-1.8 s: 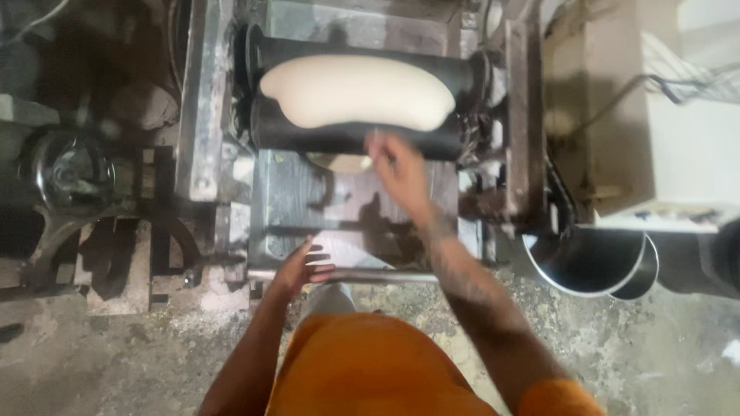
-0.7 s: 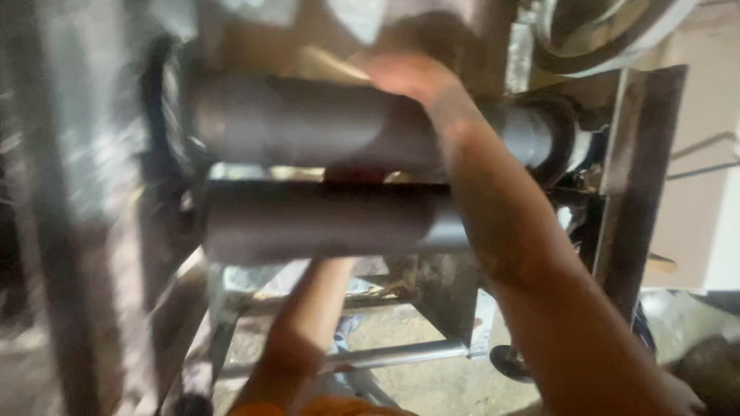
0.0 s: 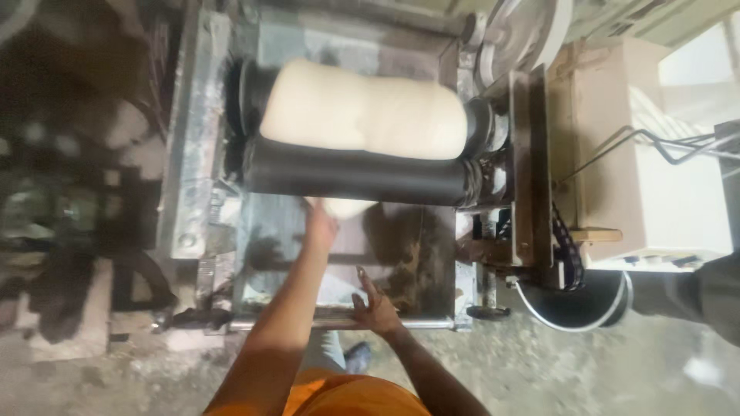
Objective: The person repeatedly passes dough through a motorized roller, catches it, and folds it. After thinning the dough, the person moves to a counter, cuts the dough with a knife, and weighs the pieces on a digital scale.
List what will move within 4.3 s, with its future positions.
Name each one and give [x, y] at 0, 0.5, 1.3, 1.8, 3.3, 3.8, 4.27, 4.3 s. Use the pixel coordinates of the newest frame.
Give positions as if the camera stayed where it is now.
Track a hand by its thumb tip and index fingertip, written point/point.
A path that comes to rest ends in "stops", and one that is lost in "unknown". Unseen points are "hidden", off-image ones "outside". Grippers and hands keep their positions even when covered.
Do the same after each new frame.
pale dough: [363, 116] [315, 197] [343, 133] [339, 232] [365, 174] [351, 176] [352, 204] [352, 204]
left hand: [319, 190]/[330, 191] [311, 296]/[310, 277] [311, 219]/[262, 203] [323, 189]/[312, 177] [329, 173]/[337, 174] [310, 197]/[310, 195] [343, 223]/[342, 231] [343, 224]/[342, 233]
right hand: [350, 299]/[364, 267] [343, 300]/[347, 262] [359, 256]/[394, 224] [364, 184]/[376, 166] [393, 191]/[382, 188] [397, 204]/[385, 200] [382, 204]/[371, 202] [382, 206]/[370, 204]

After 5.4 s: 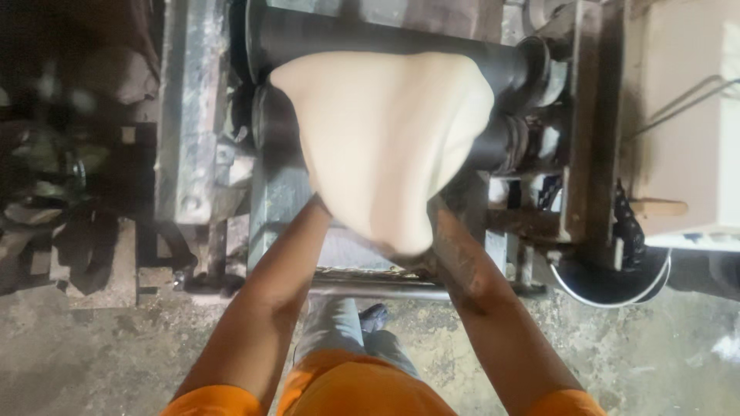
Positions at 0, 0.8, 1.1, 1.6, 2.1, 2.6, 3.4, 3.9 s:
pale dough: [382, 139] [387, 129] [395, 120] [388, 144] [392, 167] [380, 138] [386, 129] [416, 133]
left hand: [361, 156]/[370, 163] [368, 157]/[353, 147] [347, 130]/[319, 121] [345, 160]/[336, 150] [350, 162]/[349, 157] [351, 159]/[353, 156] [320, 152]/[333, 142] [359, 164]/[366, 161]
right hand: [419, 170]/[402, 164] [422, 166]/[415, 159] [436, 161]/[460, 154] [432, 170]/[430, 162] [403, 149]/[398, 140] [413, 163]/[405, 155] [431, 166]/[435, 154] [418, 175]/[426, 163]

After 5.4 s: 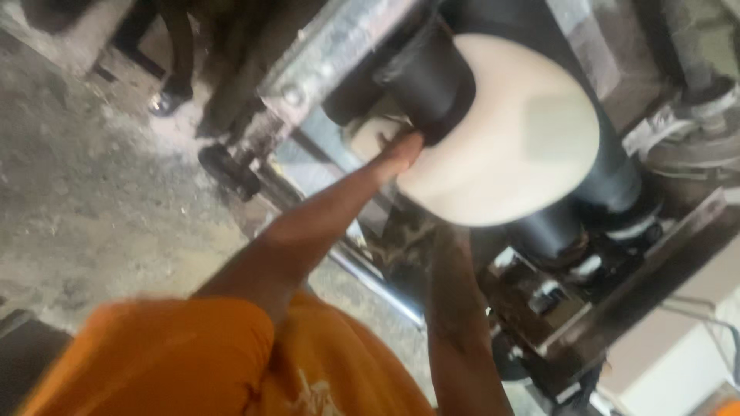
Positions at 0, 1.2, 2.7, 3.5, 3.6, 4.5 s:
pale dough: [509, 139] [479, 167] [447, 147] [386, 183] [390, 184] [467, 147]
left hand: [421, 145]/[424, 138] [423, 224]/[421, 186] [385, 193]/[408, 139] [402, 178]/[412, 147] [400, 181]/[407, 152] [423, 111]/[420, 109]
right hand: [451, 171]/[451, 158] [451, 226]/[454, 201] [395, 209]/[414, 192] [394, 186]/[407, 177] [394, 188]/[407, 179] [623, 137]/[658, 133]

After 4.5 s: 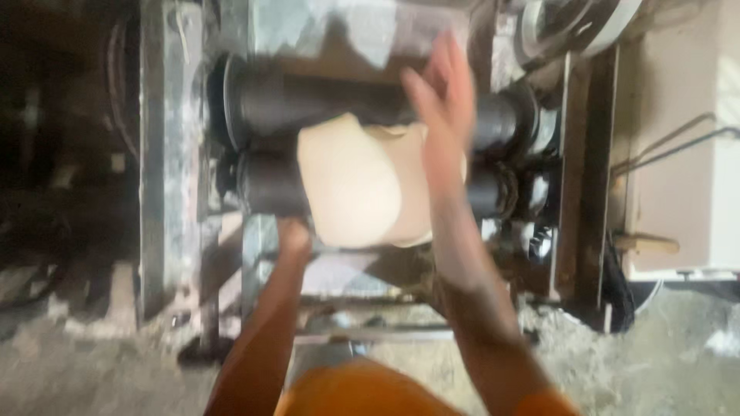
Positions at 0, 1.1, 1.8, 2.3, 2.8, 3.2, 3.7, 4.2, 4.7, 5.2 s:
pale dough: [368, 185] [343, 173] [370, 156] [347, 161] [327, 82] [351, 99] [357, 102] [353, 217] [357, 220] [363, 144]
left hand: [312, 194]/[312, 191] [316, 176]/[331, 187] [320, 297]/[343, 293] [311, 180]/[337, 170] [335, 155]/[352, 155] [334, 173]/[345, 174] [333, 226]/[333, 221] [320, 294]/[319, 293] [316, 289]/[305, 280] [332, 215]/[302, 195]
right hand: [430, 108]/[459, 78] [431, 234]/[414, 246] [388, 190]/[389, 179] [344, 62]/[361, 66] [342, 74]/[348, 76] [343, 187]/[364, 134] [384, 304]/[406, 268] [368, 306]/[362, 288] [389, 293]/[385, 276] [396, 226]/[437, 203]

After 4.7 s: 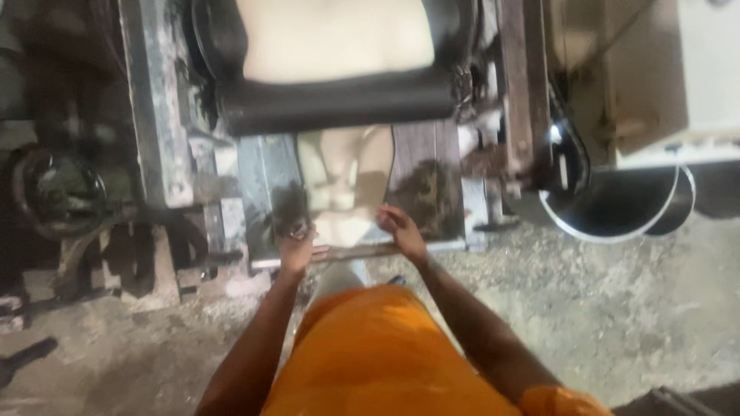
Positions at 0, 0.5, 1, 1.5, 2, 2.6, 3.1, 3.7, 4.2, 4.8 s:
pale dough: [343, 156] [341, 86] [349, 192] [340, 98] [377, 116] [362, 128] [357, 134] [353, 132] [351, 109] [349, 124]
left hand: [314, 224]/[307, 222] [318, 152]/[291, 138] [338, 178]/[333, 172] [281, 145]/[291, 140] [310, 123]/[320, 122] [303, 130]/[314, 128] [327, 132]/[343, 128] [322, 134]/[336, 126] [315, 113]/[328, 103] [285, 136]/[300, 126]
right hand: [380, 217]/[377, 206] [375, 149]/[413, 125] [366, 201]/[363, 206] outside [381, 148]/[380, 138] [366, 140]/[363, 135] [365, 138]/[362, 138] [374, 145]/[371, 149] [369, 138]/[367, 140] [411, 132]/[383, 124]

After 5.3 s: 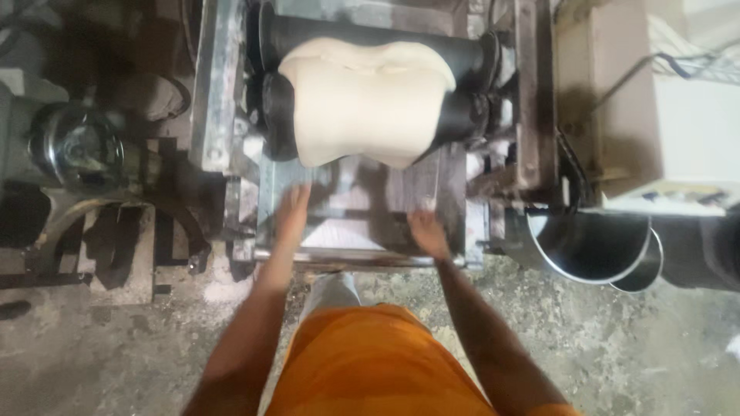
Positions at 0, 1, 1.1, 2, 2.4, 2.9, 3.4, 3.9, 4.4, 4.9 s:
pale dough: [365, 104] [396, 102] [402, 99] [398, 95] [404, 94] [377, 89] [366, 108] [373, 104] [360, 159] [349, 149]
left hand: [307, 180]/[299, 175] [361, 145]/[364, 143] [369, 151]/[371, 149] [370, 140]/[374, 142] [377, 150]/[381, 151] [347, 144]/[362, 155] [367, 170]/[349, 147] [359, 167]/[353, 159] [346, 151]/[341, 139] [365, 215]/[362, 192]
right hand: [411, 216]/[411, 199] [401, 152]/[402, 147] [400, 146]/[400, 141] [399, 130]/[396, 126] [405, 138]/[401, 134] [399, 150]/[391, 144] [383, 175]/[389, 159] [364, 169]/[368, 156] [360, 154]/[368, 139] [374, 226]/[376, 205]

